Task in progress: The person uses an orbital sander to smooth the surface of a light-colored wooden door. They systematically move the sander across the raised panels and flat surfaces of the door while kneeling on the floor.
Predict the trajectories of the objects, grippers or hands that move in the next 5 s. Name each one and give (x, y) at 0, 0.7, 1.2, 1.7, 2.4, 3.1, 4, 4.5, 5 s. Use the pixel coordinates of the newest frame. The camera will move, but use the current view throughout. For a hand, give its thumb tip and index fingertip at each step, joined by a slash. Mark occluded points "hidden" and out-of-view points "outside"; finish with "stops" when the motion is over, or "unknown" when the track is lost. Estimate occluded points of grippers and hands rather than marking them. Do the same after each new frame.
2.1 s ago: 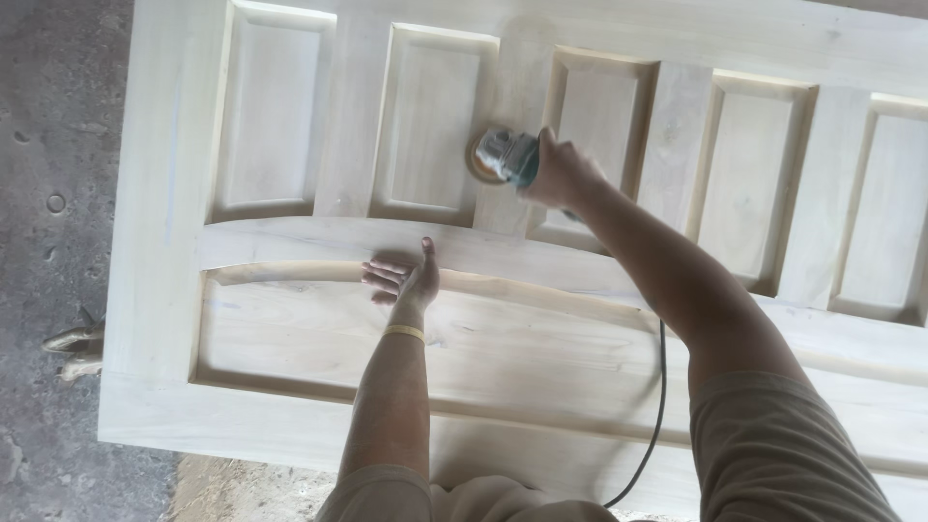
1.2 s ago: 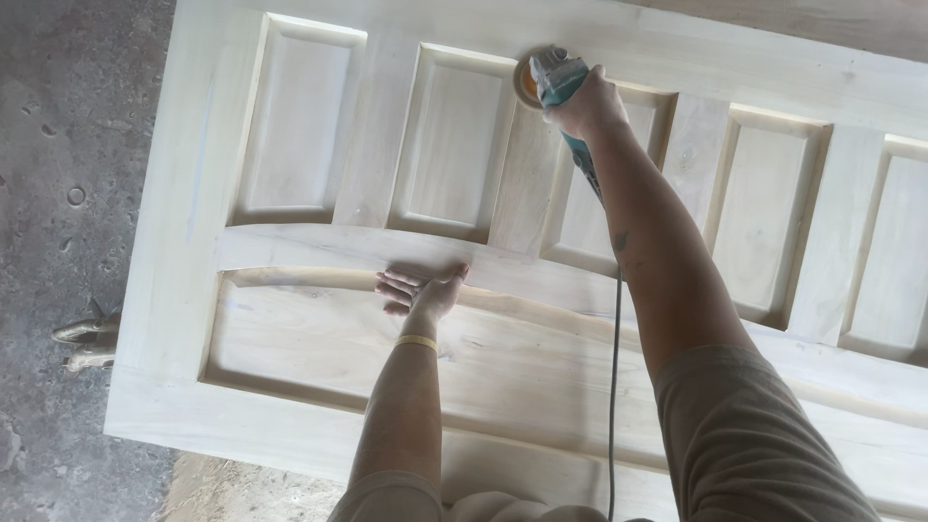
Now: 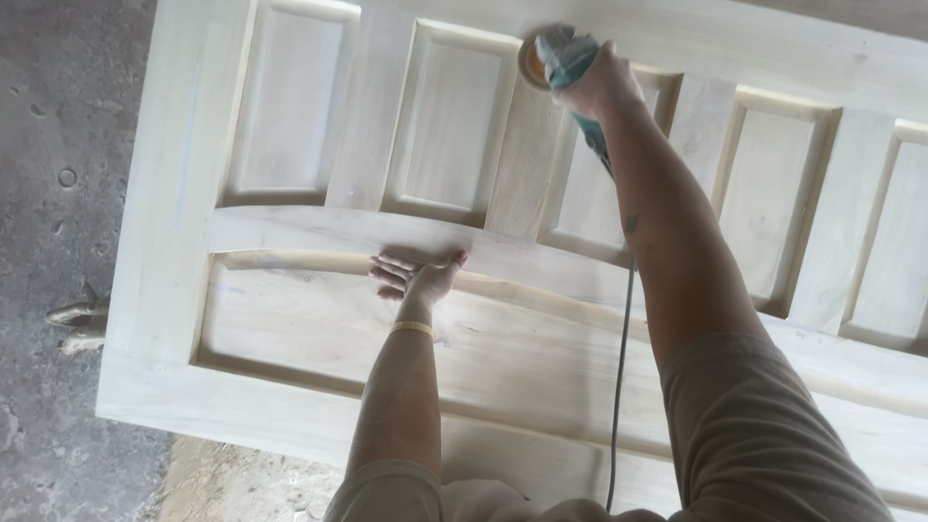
teal and silver corded sander: (568, 67) (544, 225) (789, 201) (681, 183) (614, 216) (634, 103) (636, 229) (668, 128) (624, 154)
left hand: (464, 253)/(375, 262) (449, 241)/(378, 261) (508, 250)/(429, 234) (519, 230)/(442, 232) (508, 232)/(444, 231) (512, 231)/(441, 231) (531, 235)/(445, 235) stops
right hand: (555, 99)/(606, 51) (546, 261)/(574, 219) (778, 259)/(845, 191) (685, 224)/(710, 172) (623, 251)/(641, 207) (625, 135)/(668, 86) (644, 263)/(663, 218) (659, 161)/(698, 118) (629, 189)/(655, 137)

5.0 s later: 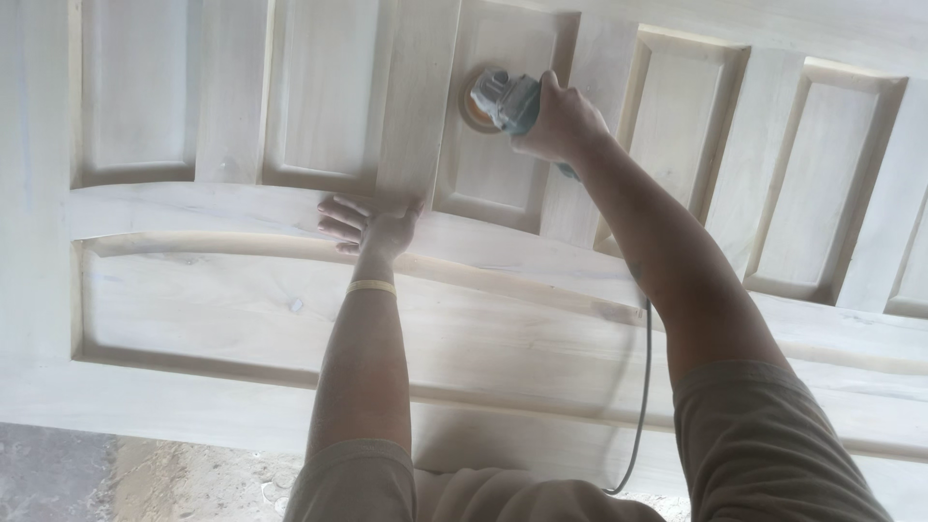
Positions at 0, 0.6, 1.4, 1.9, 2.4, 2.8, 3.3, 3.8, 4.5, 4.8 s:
teal and silver corded sander: (513, 106) (530, 123) (521, 168) (535, 171) (554, 68) (518, 65) (510, 178) (560, 66) (596, 197) (604, 236)
left hand: (420, 198)/(331, 200) (419, 202)/(329, 202) (415, 195)/(332, 200) (415, 195)/(332, 197) (416, 196)/(332, 200) (414, 199)/(333, 202) (415, 198)/(331, 201) (418, 197)/(334, 200) (421, 193)/(348, 196) (490, 217)/(419, 202)
right hand: (519, 145)/(546, 85) (531, 162)/(561, 119) (520, 202)/(553, 163) (532, 206)/(567, 169) (536, 102)/(585, 66) (511, 102)/(555, 55) (515, 214)/(542, 169) (547, 102)/(592, 64) (587, 238)/(624, 194) (608, 273)/(631, 229)

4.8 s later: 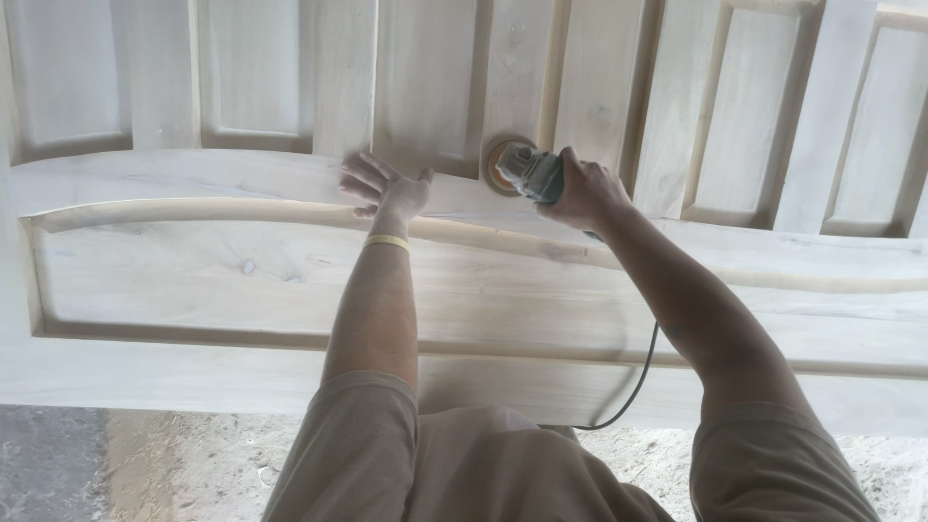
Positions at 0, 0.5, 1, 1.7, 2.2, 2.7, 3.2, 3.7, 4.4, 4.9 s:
teal and silver corded sander: (535, 174) (529, 99) outside (539, 166) (543, 66) (524, 163) (549, 67) outside (551, 79) (534, 133)
left hand: (429, 168)/(359, 157) (428, 171)/(356, 159) (426, 173)/(355, 161) (425, 175)/(355, 161) (428, 173)/(356, 160) (429, 169)/(355, 159) (448, 177)/(358, 158) (447, 179)/(359, 160) (445, 178)/(357, 158) (436, 178)/(357, 160)
right hand: (540, 209)/(561, 166) (535, 137)/(556, 93) (535, 12)/outside (551, 202)/(564, 155) (545, 100)/(573, 55) (536, 200)/(548, 150) (550, 106)/(579, 59) (548, 5)/outside (560, 118)/(580, 70) (549, 167)/(558, 118)

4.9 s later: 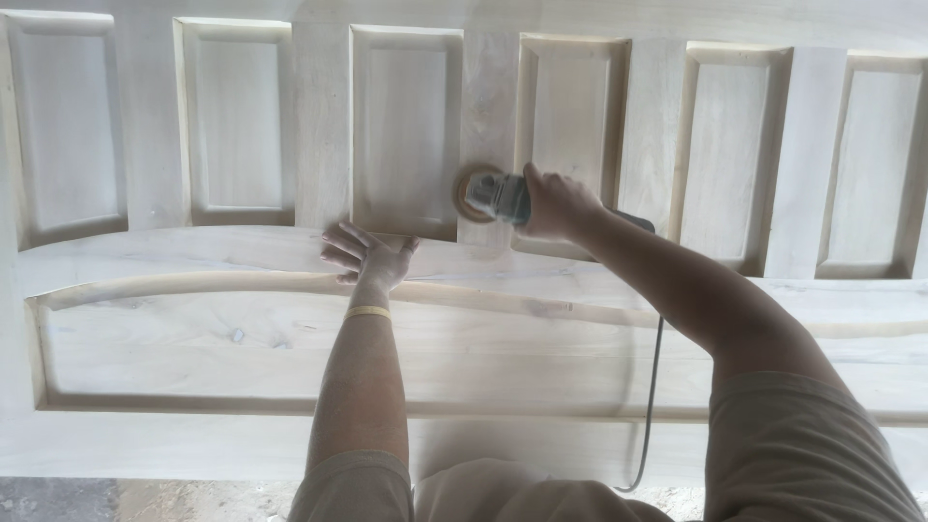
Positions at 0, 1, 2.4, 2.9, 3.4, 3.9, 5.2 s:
teal and silver corded sander: (505, 197) (528, 140) (493, 157) (578, 242) (612, 207) (584, 219) (586, 159)
left hand: (417, 239)/(339, 227) (418, 234)/(340, 224) (400, 218)/(346, 221) (449, 233)/(364, 229) (485, 233)/(411, 241) stops
right hand: (521, 230)/(528, 181) (533, 177)/(561, 130) (494, 196)/(521, 145) (580, 281)/(604, 239) (623, 245)/(637, 199) (595, 253)/(606, 206) (586, 190)/(612, 150)

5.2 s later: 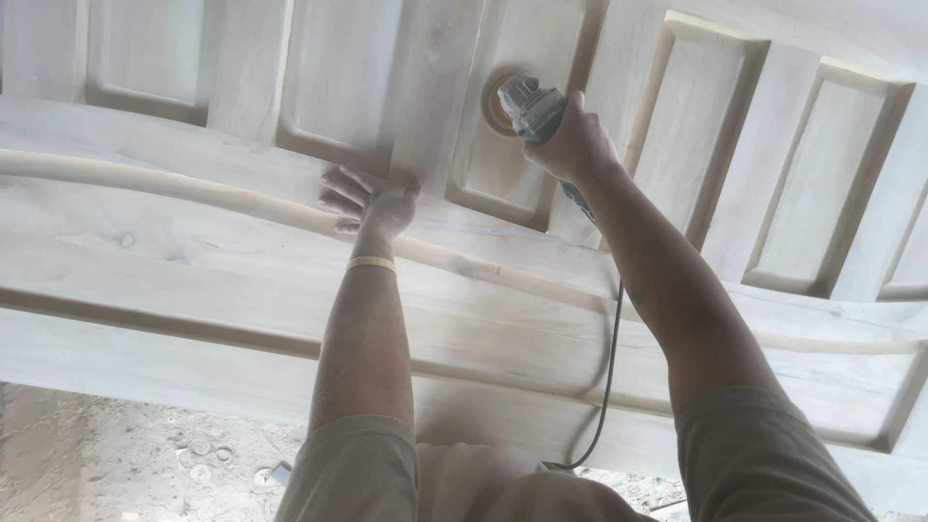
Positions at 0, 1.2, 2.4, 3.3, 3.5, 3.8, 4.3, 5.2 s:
teal and silver corded sander: (536, 115) (563, 29) (549, 197) (534, 141) (520, 182) (538, 94) (563, 69) (545, 47)
left hand: (418, 176)/(339, 167) (433, 187)/(341, 170) stops
right hand: (530, 148)/(565, 110) (545, 67)/(582, 34) (551, 229)/(578, 194) (535, 182)/(567, 128) (528, 216)/(551, 168) (537, 133)/(574, 88) (553, 107)/(597, 71) (532, 81)/(586, 37)

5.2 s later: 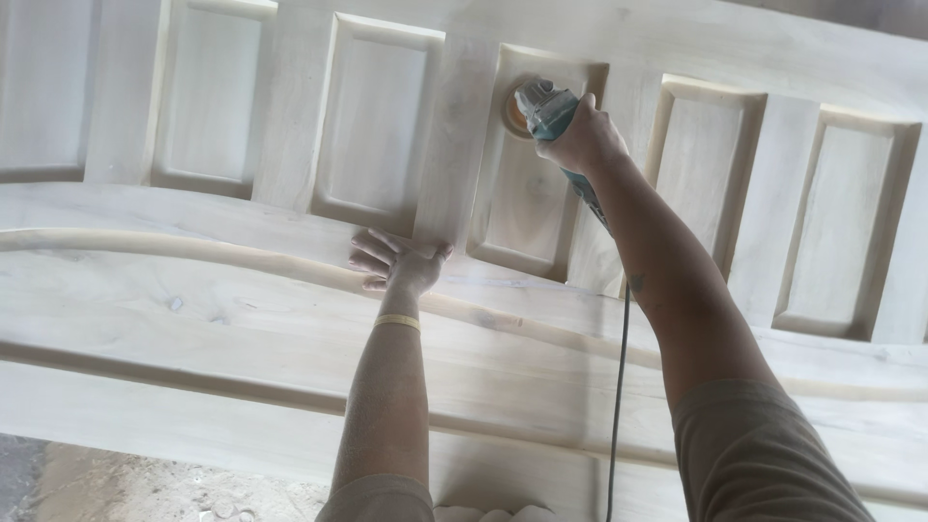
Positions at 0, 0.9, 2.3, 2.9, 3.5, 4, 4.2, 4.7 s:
teal and silver corded sander: (551, 116) (571, 173) (573, 206) (551, 247) (538, 184) (549, 105) (565, 94) (578, 178)
right hand: (540, 146)/(588, 105) (567, 209)/(602, 174) (572, 243)/(603, 209) (553, 283)/(582, 245) (534, 220)/(568, 180) (540, 137)/(588, 96) (548, 127)/(583, 96) (572, 212)/(606, 178)

